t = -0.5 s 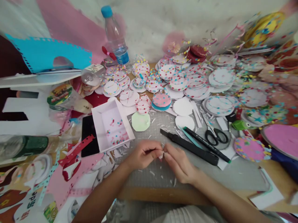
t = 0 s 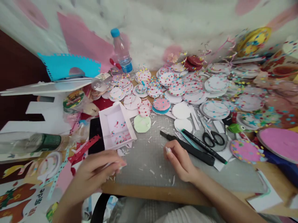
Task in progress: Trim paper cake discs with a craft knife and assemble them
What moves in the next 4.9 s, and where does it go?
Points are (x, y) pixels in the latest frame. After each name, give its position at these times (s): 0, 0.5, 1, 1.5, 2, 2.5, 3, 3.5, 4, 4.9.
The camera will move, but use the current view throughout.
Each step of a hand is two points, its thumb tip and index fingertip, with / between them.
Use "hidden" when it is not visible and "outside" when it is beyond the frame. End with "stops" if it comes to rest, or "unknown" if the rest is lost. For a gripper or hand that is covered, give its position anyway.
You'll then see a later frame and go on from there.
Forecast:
small white foam piece: (169, 151) (162, 157) (161, 150) (162, 148) (164, 153) (163, 154) (164, 156) (163, 156) (165, 152) (165, 159)
right hand: (166, 152)/(167, 155) (163, 160)/(162, 160) (162, 154)/(161, 155) (162, 152)/(163, 156) (166, 155)/(165, 160) (165, 156)/(166, 161) (164, 156)/(165, 163) (164, 159)/(165, 165) (165, 153)/(168, 160) (165, 158)/(165, 164)

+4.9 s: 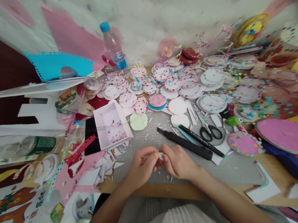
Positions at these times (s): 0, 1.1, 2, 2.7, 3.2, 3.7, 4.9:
left hand: (159, 154)/(158, 166) (156, 157)/(153, 167) (159, 157)/(155, 170) (161, 160)/(164, 175) (117, 164)/(120, 168) unknown
right hand: (162, 155)/(162, 161) (158, 154)/(164, 162) (160, 157)/(165, 166) (162, 158)/(167, 171) (165, 153)/(163, 159) (163, 162)/(160, 164) (162, 163)/(165, 169)

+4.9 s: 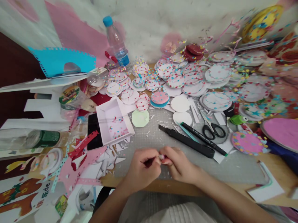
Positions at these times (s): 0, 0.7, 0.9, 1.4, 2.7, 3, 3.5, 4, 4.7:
small white foam piece: (162, 157) (158, 159) (159, 159) (160, 158) (157, 156) (159, 157) (161, 149) (162, 140) (159, 138)
left hand: (157, 159)/(150, 167) (154, 160)/(152, 170) (156, 159)/(150, 168) (155, 160)/(149, 168) (152, 160)/(146, 167) (153, 158)/(147, 165) (140, 154)/(142, 161) (159, 138)/(162, 146) (159, 144)/(159, 135)
right hand: (162, 158)/(165, 165) (162, 159)/(164, 167) (162, 158)/(164, 166) (164, 158)/(166, 166) (159, 160)/(161, 164) (160, 159)/(163, 164) (162, 153)/(158, 152) (162, 144)/(158, 137) (160, 139)/(160, 147)

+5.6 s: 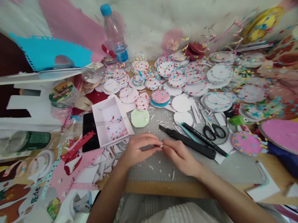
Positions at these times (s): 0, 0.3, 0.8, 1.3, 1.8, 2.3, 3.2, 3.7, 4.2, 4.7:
small white foam piece: (161, 146) (162, 147) (162, 144) (164, 146) (165, 145) (161, 144) (160, 144) (160, 149) (154, 140) (118, 176)
left hand: (161, 149)/(163, 146) (162, 151)/(164, 149) (161, 147)/(164, 145) (162, 149)/(166, 148) (165, 152)/(163, 141) (161, 146)/(162, 145) (158, 145)/(159, 147) (157, 147)/(161, 152) (152, 140)/(151, 141) (117, 183)/(116, 168)
right hand: (162, 146)/(169, 156) (163, 149)/(170, 157) (164, 144)/(169, 155) (163, 148)/(171, 156) (166, 148)/(173, 156) (164, 148)/(169, 157) (161, 149)/(164, 156) (163, 151)/(170, 160) (168, 146)/(170, 156) (233, 176)/(223, 175)

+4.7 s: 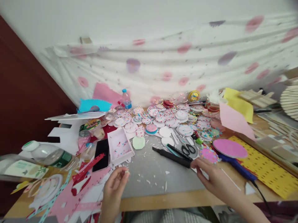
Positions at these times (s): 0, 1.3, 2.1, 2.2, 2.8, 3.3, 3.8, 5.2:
small white foam piece: (128, 173) (140, 160) stops
paper cake with yellow and pink confetti: (138, 110) (138, 110) (138, 110) (138, 110) (143, 110) (143, 110) (145, 113) (146, 113)
left hand: (128, 173)/(126, 171) (141, 156)/(139, 169) stops
right hand: (197, 169)/(192, 170) (151, 115)/(149, 110) (151, 111)/(151, 108) (150, 110)/(150, 107) (150, 110)/(149, 106) (149, 111)/(148, 108) (148, 110)/(147, 108) (149, 115)/(149, 113)

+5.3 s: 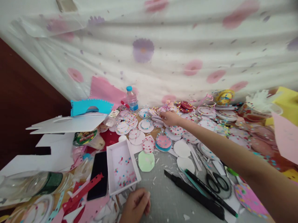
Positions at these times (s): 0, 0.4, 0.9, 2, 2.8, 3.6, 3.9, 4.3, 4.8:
white paper cake with pink dots: (129, 118) (129, 118) (129, 118) (129, 118) (129, 118) (136, 120) (135, 116) stops
left hand: (151, 191)/(148, 209) (150, 190)/(148, 207) (150, 191)/(148, 207) (150, 192)/(150, 195) (150, 196)/(149, 199) (150, 197)/(149, 200) (150, 197)/(149, 200) (150, 195)/(150, 198) (150, 192)/(150, 196)

